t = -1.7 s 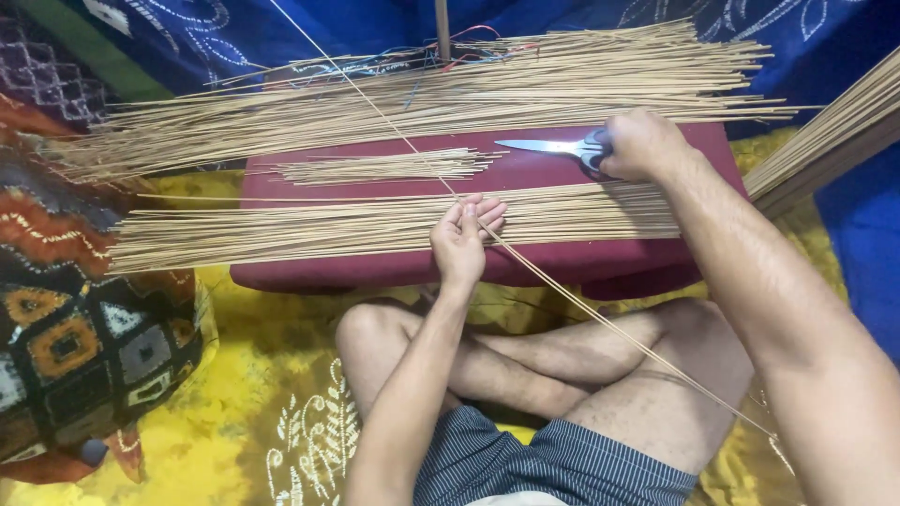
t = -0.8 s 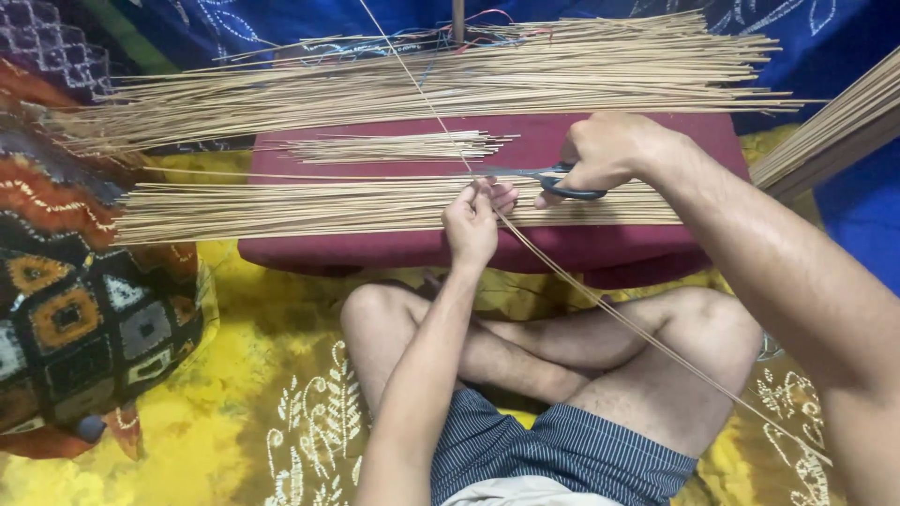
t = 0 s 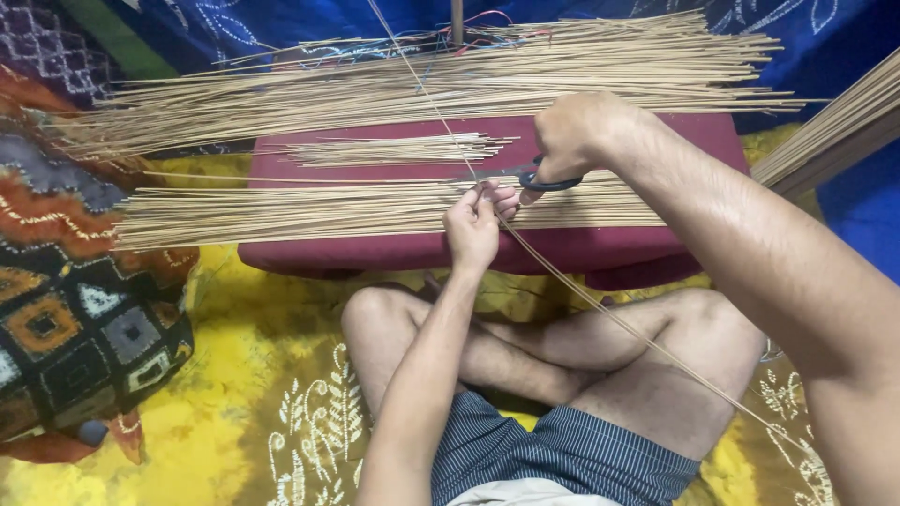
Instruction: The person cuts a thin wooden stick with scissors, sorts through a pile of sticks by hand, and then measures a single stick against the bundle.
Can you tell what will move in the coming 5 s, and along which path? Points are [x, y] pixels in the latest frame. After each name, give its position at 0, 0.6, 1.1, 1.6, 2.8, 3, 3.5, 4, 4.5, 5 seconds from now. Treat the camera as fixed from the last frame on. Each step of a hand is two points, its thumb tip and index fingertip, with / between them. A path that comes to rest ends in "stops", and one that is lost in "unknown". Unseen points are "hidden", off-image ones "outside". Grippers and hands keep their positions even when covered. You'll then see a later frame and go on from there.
black-handled scissors: [515, 171] [512, 171] [573, 140] [590, 144] stops
pair of thin wooden sticks: [626, 326] [629, 334] [625, 335] [635, 336] [723, 250] [671, 236] [586, 234] [507, 224] [462, 216] hidden
short stick offcut: [418, 77] [437, 59] stops
left hand: [490, 195]/[498, 183] [489, 195]/[502, 185] [478, 193]/[492, 181] [473, 187]/[486, 175] [512, 239]/[506, 241] [477, 233]/[473, 232] [520, 239]/[523, 230] [456, 232]/[453, 226] [487, 218]/[486, 218] [540, 185]/[536, 187]
right hand: [529, 197]/[578, 169] [532, 191]/[564, 165] [607, 163]/[616, 140] [561, 176]/[563, 174] [552, 248]/[544, 245] [594, 239]/[582, 237] [570, 239]/[561, 232] [631, 225]/[632, 225] [664, 213]/[662, 206] [707, 182]/[711, 172]

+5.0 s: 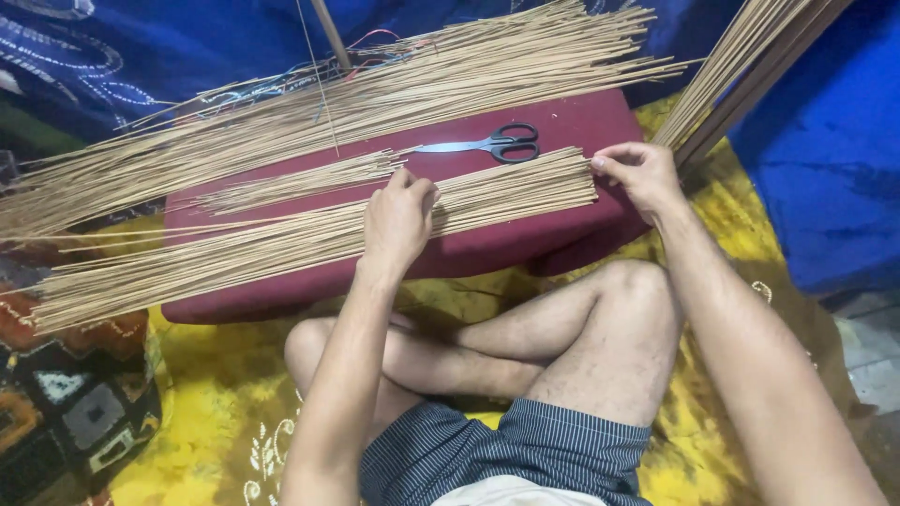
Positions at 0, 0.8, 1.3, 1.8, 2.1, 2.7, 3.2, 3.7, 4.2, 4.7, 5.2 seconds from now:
thin wooden stick: hidden hidden hidden hidden hidden hidden hidden hidden [398, 156] [407, 181] [400, 215]
short stick offcut: [319, 82] [319, 82] [319, 82] [319, 82] [319, 82] [332, 109] hidden hidden hidden hidden hidden
left hand: [434, 196]/[431, 198] [430, 201]/[425, 199] [361, 199]/[364, 197] [295, 217]/[293, 212] [291, 219]/[290, 215] [288, 220]/[289, 219] [290, 223]/[292, 222] [291, 221]/[293, 221] [292, 222]/[294, 223] [348, 219]/[344, 211] [367, 229]/[367, 226]
right hand: [596, 163]/[599, 153] [593, 165]/[594, 154] [597, 160]/[596, 153] [485, 149]/[486, 148] [343, 158]/[339, 144] [356, 148]/[349, 147] [391, 158]/[385, 151] [410, 128]/[414, 125] [417, 119]/[421, 120] [448, 170]/[450, 169] [490, 184]/[483, 181]

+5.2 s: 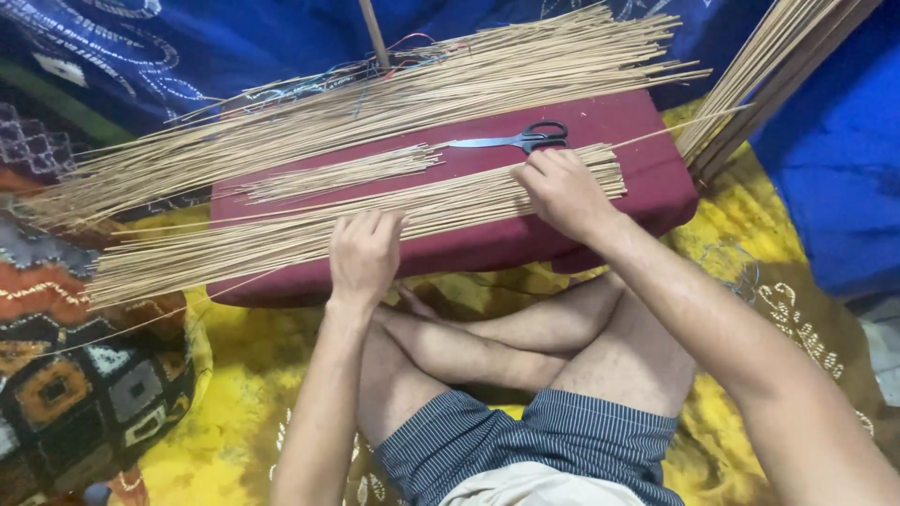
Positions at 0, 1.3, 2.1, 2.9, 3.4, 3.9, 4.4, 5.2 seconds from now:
thin wooden stick: [436, 205] [380, 228] [380, 229] [367, 218] [367, 239] [377, 237] [380, 238] [390, 255]
left hand: [404, 218]/[404, 215] [469, 202]/[464, 194] [466, 208]/[462, 203] [461, 200]/[456, 191] [493, 194]/[499, 193] [497, 194]/[504, 196] [496, 199]/[501, 208] [509, 228]/[511, 232]
right hand: [524, 178]/[518, 174] [606, 172]/[605, 166] [606, 174]/[605, 168] [620, 171]/[614, 159] [653, 147]/[661, 131] [648, 148]/[658, 126] [644, 147]/[652, 128] [544, 223]/[535, 218]

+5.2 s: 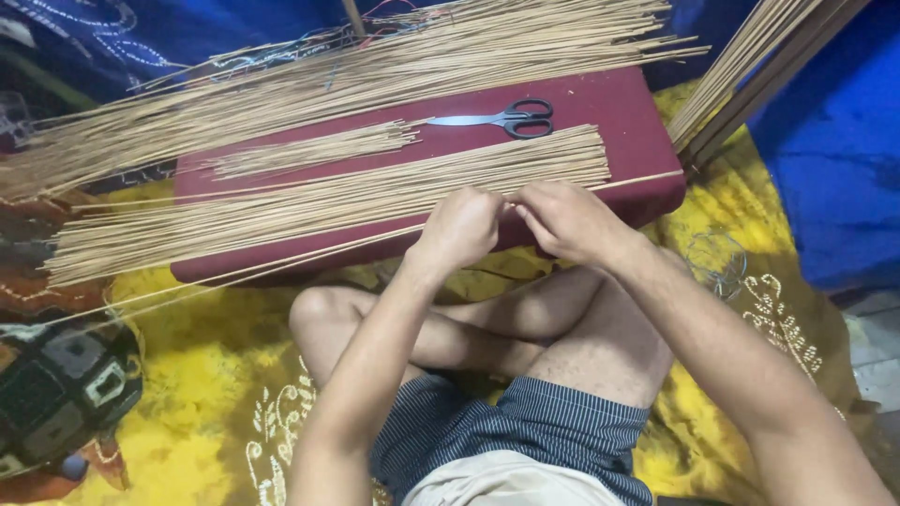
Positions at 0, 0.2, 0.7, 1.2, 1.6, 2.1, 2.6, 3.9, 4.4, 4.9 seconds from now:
black-handled scissors: [499, 119] [499, 119] [499, 119] [499, 119] [499, 119] [499, 119] [499, 119] [522, 119] [436, 158] [418, 164]
thin wooden stick: [366, 240] [368, 232] [406, 232] [459, 231] [607, 260] [609, 284] [442, 225] [474, 234] [482, 244] [485, 253]
short stick offcut: hidden hidden hidden hidden hidden hidden hidden [268, 107] [285, 104] [298, 105]
left hand: [491, 215]/[493, 219] [482, 218]/[484, 218] [446, 231]/[451, 233] [379, 243]/[380, 243] [442, 248]/[439, 249] [417, 245]/[418, 247] [388, 228]/[377, 228] [401, 188]/[415, 180] [407, 199]/[417, 179] [411, 190]/[421, 181]
right hand: [525, 211]/[517, 205] [533, 207]/[531, 211] [499, 234]/[503, 226] [548, 234]/[547, 232] [478, 253]/[475, 248] [474, 249]/[468, 248] [482, 240]/[475, 249] [550, 135]/[550, 108] [451, 190]/[501, 154] [434, 190]/[480, 150]

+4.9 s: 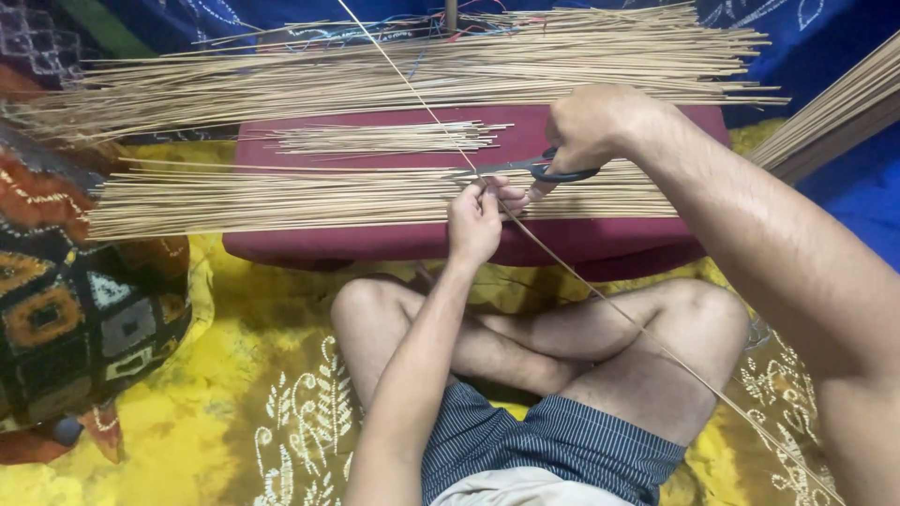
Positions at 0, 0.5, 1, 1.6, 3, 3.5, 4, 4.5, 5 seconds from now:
black-handled scissors: [529, 166] [527, 167] [511, 157] [588, 127] stops
thin wooden stick: [562, 264] [565, 268] [628, 328] [628, 331] [729, 250] [618, 218] [508, 205] [446, 214] hidden
short stick offcut: [408, 84] [422, 86] [399, 115] stops
left hand: [495, 189]/[507, 182] [496, 191]/[508, 184] [495, 193]/[509, 179] [493, 190]/[506, 182] [520, 231]/[519, 230] [469, 224]/[469, 219] [455, 214]/[456, 211] [499, 211]/[500, 209] [542, 183]/[536, 181]
right hand: [535, 194]/[587, 161] [546, 192]/[586, 158] [536, 158]/[557, 147] [627, 142]/[625, 123] [550, 238]/[541, 235] [609, 224]/[595, 216] [633, 216]/[624, 209] [643, 210]/[644, 202] [697, 185]/[701, 168]

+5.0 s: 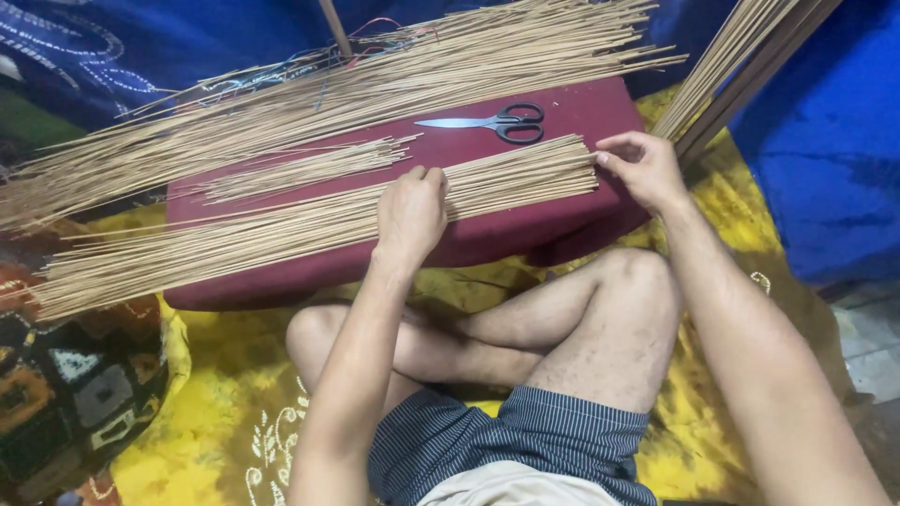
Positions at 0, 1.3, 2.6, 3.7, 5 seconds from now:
short stick offcut: [298, 153] [298, 153] [298, 153] [322, 156] hidden
left hand: [443, 189]/[438, 188] [429, 197]/[421, 188] [281, 210]/[277, 207] stops
right hand: [599, 160]/[599, 143] [592, 163]/[595, 148] [363, 164]/[364, 161] [316, 187]/[309, 158] [368, 136]/[365, 134]

